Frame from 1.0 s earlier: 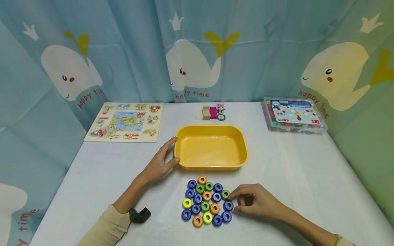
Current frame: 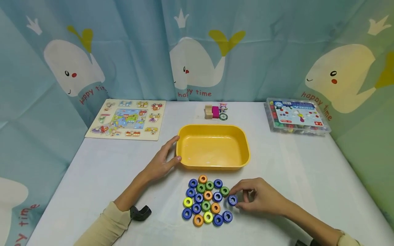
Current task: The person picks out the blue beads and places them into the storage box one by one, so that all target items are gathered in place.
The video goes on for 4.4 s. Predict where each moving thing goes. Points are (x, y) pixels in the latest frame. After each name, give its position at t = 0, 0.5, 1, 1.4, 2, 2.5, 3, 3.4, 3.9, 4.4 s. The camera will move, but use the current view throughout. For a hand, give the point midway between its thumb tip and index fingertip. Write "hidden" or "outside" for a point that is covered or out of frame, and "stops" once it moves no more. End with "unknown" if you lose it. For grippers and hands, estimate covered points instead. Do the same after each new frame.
blue ring bead: (233, 200) (216, 156) (190, 149) (186, 154) stops
blue ring bead: (228, 216) (228, 216) (228, 216) (228, 216) (228, 216) (228, 216) (228, 216) (227, 217) (227, 202) (207, 150)
right hand: (240, 200) (225, 157) (198, 149) (194, 154) (206, 149) (242, 203) (237, 217) (235, 218) (235, 202) (216, 152)

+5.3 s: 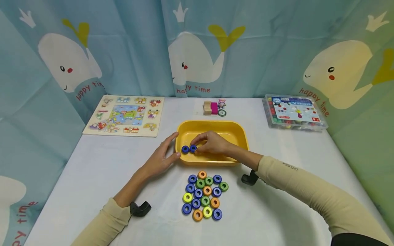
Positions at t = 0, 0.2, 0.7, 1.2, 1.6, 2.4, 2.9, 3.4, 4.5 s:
blue ring bead: (217, 179) (217, 179) (217, 179) (217, 179) (218, 179) (220, 172) (199, 139) (186, 139) (187, 141)
right hand: (201, 149) (202, 147) (226, 159) (231, 179) (225, 180) (227, 173) (206, 140) (193, 139) (220, 163)

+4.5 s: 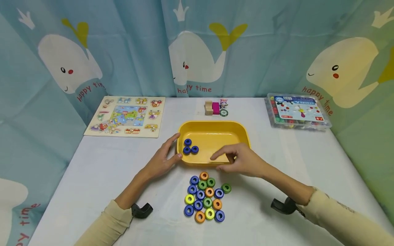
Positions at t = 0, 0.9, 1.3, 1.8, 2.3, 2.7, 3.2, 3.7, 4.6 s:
blue ring bead: (219, 193) (220, 194) (222, 181) (207, 140) (197, 139) stops
right hand: (222, 164) (226, 194) (230, 182) (215, 141) (203, 138) (204, 139) (226, 181) (232, 216) (228, 217)

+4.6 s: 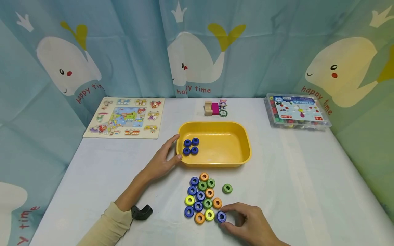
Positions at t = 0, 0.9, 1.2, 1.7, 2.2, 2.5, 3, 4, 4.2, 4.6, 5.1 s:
blue ring bead: (221, 217) (209, 144) (205, 142) (202, 146) stops
blue ring bead: (189, 212) (189, 212) (189, 212) (189, 212) (189, 212) (189, 212) (189, 212) (188, 212) (187, 210) (198, 166) (206, 154)
right hand: (228, 218) (218, 145) (213, 143) (210, 146) (211, 156) (201, 199) (194, 211) (193, 215) (193, 213) (205, 169) (212, 155)

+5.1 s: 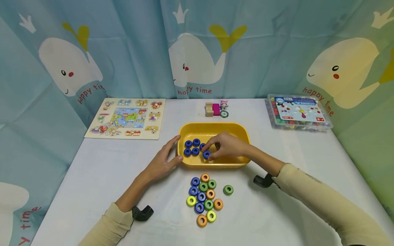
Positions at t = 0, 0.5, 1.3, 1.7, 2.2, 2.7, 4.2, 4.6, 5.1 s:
blue ring bead: (199, 208) (199, 208) (199, 208) (199, 208) (199, 209) (200, 201) (211, 151) stops
right hand: (213, 156) (211, 159) (209, 197) (207, 209) (205, 211) (206, 203) (218, 149) (210, 180) (209, 195)

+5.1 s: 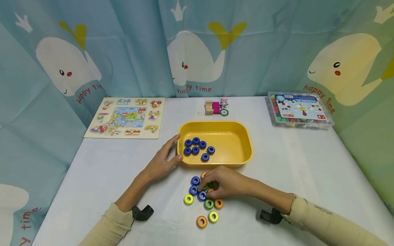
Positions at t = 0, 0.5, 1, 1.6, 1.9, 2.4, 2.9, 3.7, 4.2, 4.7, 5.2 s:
blue ring bead: (202, 196) (202, 197) (199, 198) (200, 194) (205, 163) (212, 140) stops
blue ring bead: (193, 190) (193, 190) (193, 190) (193, 190) (193, 190) (193, 190) (193, 190) (193, 190) (189, 187) (200, 167) (219, 142)
right hand: (210, 194) (209, 196) (206, 198) (206, 195) (213, 164) (220, 141) (220, 139) (196, 188) (196, 190) (207, 170) (226, 145)

